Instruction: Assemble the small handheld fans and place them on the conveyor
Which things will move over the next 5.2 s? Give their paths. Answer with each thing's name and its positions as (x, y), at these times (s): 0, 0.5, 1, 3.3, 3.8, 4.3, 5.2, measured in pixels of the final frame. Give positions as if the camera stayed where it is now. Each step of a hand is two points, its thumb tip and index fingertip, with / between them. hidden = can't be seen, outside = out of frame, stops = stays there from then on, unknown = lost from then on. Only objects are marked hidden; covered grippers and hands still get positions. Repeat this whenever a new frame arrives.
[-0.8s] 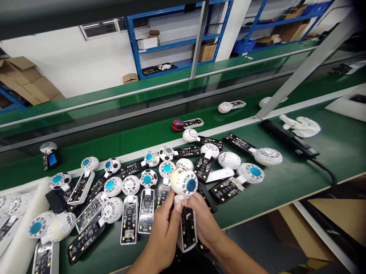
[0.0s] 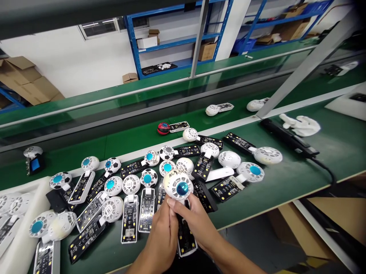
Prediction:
white handheld fan with blue hub and blue battery: (181, 207) (181, 208) (181, 207) hidden hidden (160, 170) hidden
right hand: (170, 196)/(168, 188) (174, 201)/(171, 195) (178, 205)/(174, 199) unknown

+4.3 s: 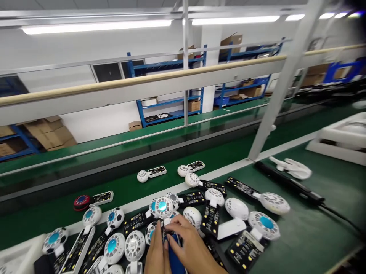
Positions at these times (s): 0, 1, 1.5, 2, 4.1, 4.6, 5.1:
white handheld fan with blue hub and blue battery: (167, 225) hidden hidden (197, 168) (173, 163) (126, 196) (126, 196)
white handheld fan with white grille: (152, 174) (152, 174) (152, 174) (152, 174) hidden (205, 216) (202, 224)

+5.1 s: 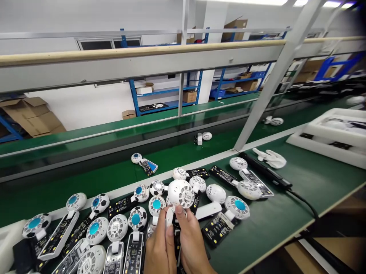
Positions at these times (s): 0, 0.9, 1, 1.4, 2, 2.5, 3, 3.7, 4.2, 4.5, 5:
white handheld fan with white grille: (178, 207) (181, 206) (180, 205) (173, 205) (160, 212) (164, 219) (172, 249) (173, 238) (169, 241) (168, 235) (167, 239)
left hand: (169, 225)/(166, 208) (170, 218)/(178, 206) (170, 215)/(179, 207) (169, 210)/(178, 202) (160, 222)/(153, 203) (162, 241)/(162, 225) outside/(162, 255) outside/(171, 242) (164, 272)/(170, 264) (163, 269)/(168, 259) (157, 251)/(164, 253)
right hand: (173, 203)/(169, 201) (174, 204)/(173, 203) (174, 203)/(173, 202) (169, 205)/(170, 201) (164, 217)/(157, 216) (169, 239)/(180, 259) outside (177, 263)/(178, 264) (176, 265)/(176, 264) (175, 265)/(177, 273) (160, 241)/(164, 254)

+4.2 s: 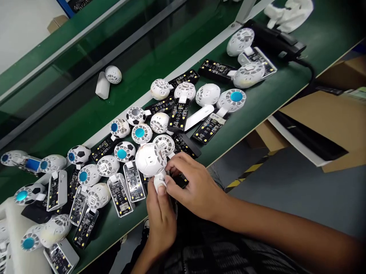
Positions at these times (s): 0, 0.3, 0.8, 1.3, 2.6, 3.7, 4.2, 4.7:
white handheld fan with white grille: (154, 169) (152, 168) (157, 174) (158, 179) hidden hidden hidden (135, 169)
left hand: (160, 185)/(164, 174) (157, 185)/(162, 173) (148, 175)/(158, 169) (149, 173)/(164, 175) unknown
right hand: (169, 177)/(169, 176) (168, 180)/(171, 186) (142, 175)/(153, 179) (144, 173)/(160, 182) unknown

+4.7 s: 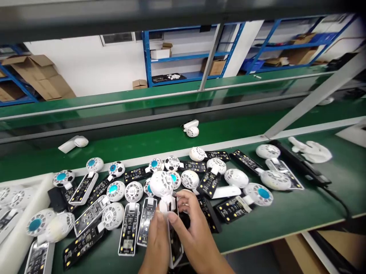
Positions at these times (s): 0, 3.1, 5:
white handheld fan with white grille: (168, 207) (177, 212) hidden
left hand: (159, 211)/(166, 204) (176, 228)/(185, 218) unknown
right hand: (173, 209)/(175, 198) (180, 223)/(186, 238) unknown

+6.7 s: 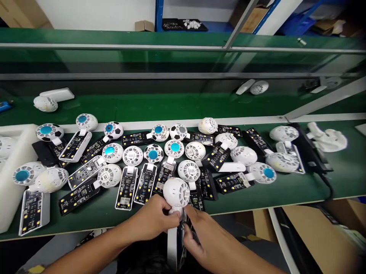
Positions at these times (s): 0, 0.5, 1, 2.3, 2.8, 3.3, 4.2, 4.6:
white handheld fan with white grille: (176, 213) (180, 187) (176, 180) hidden hidden (144, 167) (129, 135) (132, 138)
left hand: (180, 214)/(170, 223) (181, 198)/(181, 181) (172, 191)/(172, 176) unknown
right hand: (187, 227)/(177, 221) (188, 194)/(182, 189) (179, 191)/(185, 192) unknown

